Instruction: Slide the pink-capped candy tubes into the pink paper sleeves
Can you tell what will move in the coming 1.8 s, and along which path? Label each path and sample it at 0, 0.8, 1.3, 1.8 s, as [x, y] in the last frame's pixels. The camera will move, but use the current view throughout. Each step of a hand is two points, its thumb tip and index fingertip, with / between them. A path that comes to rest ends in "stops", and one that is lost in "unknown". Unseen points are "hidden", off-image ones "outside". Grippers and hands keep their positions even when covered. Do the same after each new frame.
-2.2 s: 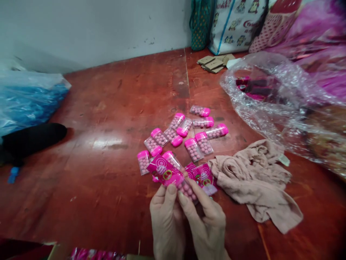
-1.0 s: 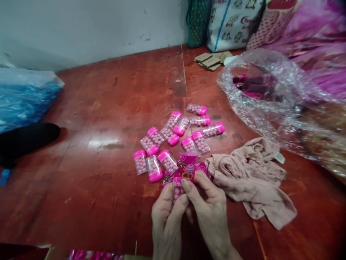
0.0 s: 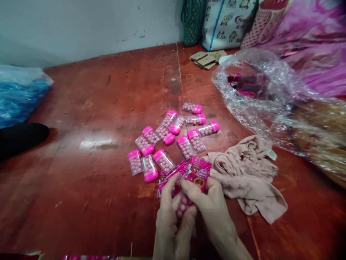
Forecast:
pink-capped candy tube: [185, 201] [186, 200] [174, 192] [170, 191]
pink printed sleeve: [198, 173] [184, 170] [166, 166] [152, 173]
left hand: [196, 206]/[175, 175] [174, 186]/[176, 176] [166, 173]/[172, 177] [157, 177]/[165, 174]
right hand: [181, 182]/[182, 197] [185, 179]/[184, 197] [174, 205]/[175, 212] [179, 203]/[172, 192]

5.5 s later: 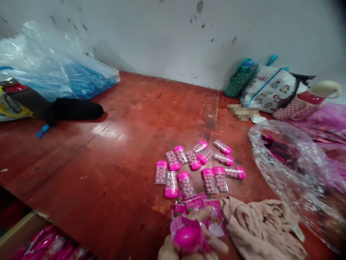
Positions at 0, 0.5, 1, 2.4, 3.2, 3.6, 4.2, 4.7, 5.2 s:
pink-capped candy tube: hidden [186, 233] [189, 224] hidden hidden hidden hidden hidden hidden
pink printed sleeve: [214, 216] [214, 216] [214, 216] [214, 216] [208, 202] [216, 207] [223, 217] [230, 227] [227, 235]
beige cloth: [262, 228] [262, 228] [262, 228] hidden [270, 235] stops

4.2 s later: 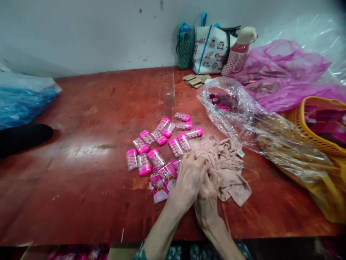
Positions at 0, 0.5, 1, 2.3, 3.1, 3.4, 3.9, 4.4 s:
pink-capped candy tube: [175, 147] [175, 147] [175, 147] [175, 147] [175, 147] [175, 147] [175, 147] [176, 170]
pink printed sleeve: [184, 169] [190, 173] [185, 179] [178, 181] [174, 195] [170, 193] [153, 187] [144, 187]
left hand: [203, 168]/[205, 162] [192, 151]/[194, 157] [184, 174]/[185, 175] [169, 174]/[174, 178] [175, 190]/[176, 183] [172, 189]/[174, 185] [153, 186]/[153, 181] [145, 186]/[144, 179]
right hand: [191, 180]/[186, 177] [197, 185]/[193, 181] [185, 188]/[191, 172] [189, 176]/[186, 188] [184, 180]/[186, 196] [177, 186]/[177, 188] [175, 153]/[177, 152] [174, 174]/[175, 167]

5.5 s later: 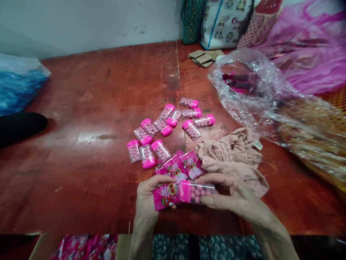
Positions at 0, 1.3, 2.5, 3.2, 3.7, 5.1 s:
pink-capped candy tube: [197, 193] [197, 188] [197, 181] [197, 184] [191, 183] [187, 183]
pink printed sleeve: [167, 195] [168, 195] [165, 175] [165, 169] [166, 169] [170, 162]
left hand: [175, 188]/[174, 182] [178, 186]/[176, 178] [181, 177]/[178, 171] [179, 179]/[184, 169] [179, 176]/[179, 170] [180, 178]/[188, 176]
right hand: [202, 199]/[196, 186] [193, 191]/[191, 182] [191, 185]/[190, 178] [190, 188]/[188, 184] [186, 188]/[180, 179] [185, 188]/[178, 194]

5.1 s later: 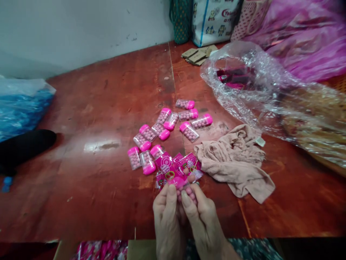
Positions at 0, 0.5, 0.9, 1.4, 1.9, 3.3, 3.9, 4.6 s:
pink-capped candy tube: [184, 189] [184, 190] [183, 188] [188, 190] [184, 189] [187, 183] [188, 184] [176, 180]
pink printed sleeve: [168, 168] [183, 163] [185, 161] [196, 168] [191, 166] [195, 162] [204, 165] [171, 159]
left hand: [178, 183]/[186, 181] [185, 187]/[188, 183] [184, 185]/[188, 191] [192, 192]/[192, 186] [183, 184]/[187, 192] [193, 184]/[196, 192] [196, 184]/[197, 190] [176, 177]/[177, 175]
right hand: [183, 194]/[177, 200] [192, 177]/[188, 180] [189, 181]/[184, 185] [183, 180]/[183, 189] [189, 182]/[181, 186] [197, 172]/[193, 185] [193, 176]/[189, 177] [185, 190]/[185, 173]

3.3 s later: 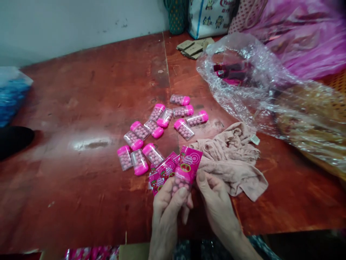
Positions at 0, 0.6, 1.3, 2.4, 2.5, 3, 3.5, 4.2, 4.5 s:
pink-capped candy tube: [181, 185] [182, 186] [170, 182] [174, 205] [171, 205] [174, 203] [170, 214] [163, 207] [145, 200]
pink printed sleeve: [189, 162] [199, 165] [163, 160] [162, 191] [161, 190] [167, 195] [165, 209] [158, 200] [141, 194]
left hand: [187, 186]/[190, 194] [191, 186]/[191, 191] [169, 179]/[170, 176] [173, 203]/[186, 195] [170, 201]/[184, 196] [177, 204]/[185, 196] [178, 222]/[184, 215] [161, 199]/[159, 192] [146, 190]/[146, 191]
right hand: [191, 173]/[187, 186] [187, 177]/[183, 178] [179, 192]/[179, 174] [176, 219]/[173, 217] [171, 219]/[172, 227] [174, 220]/[174, 227] [171, 227]/[167, 231] [170, 214]/[164, 196] [182, 204]/[171, 193]

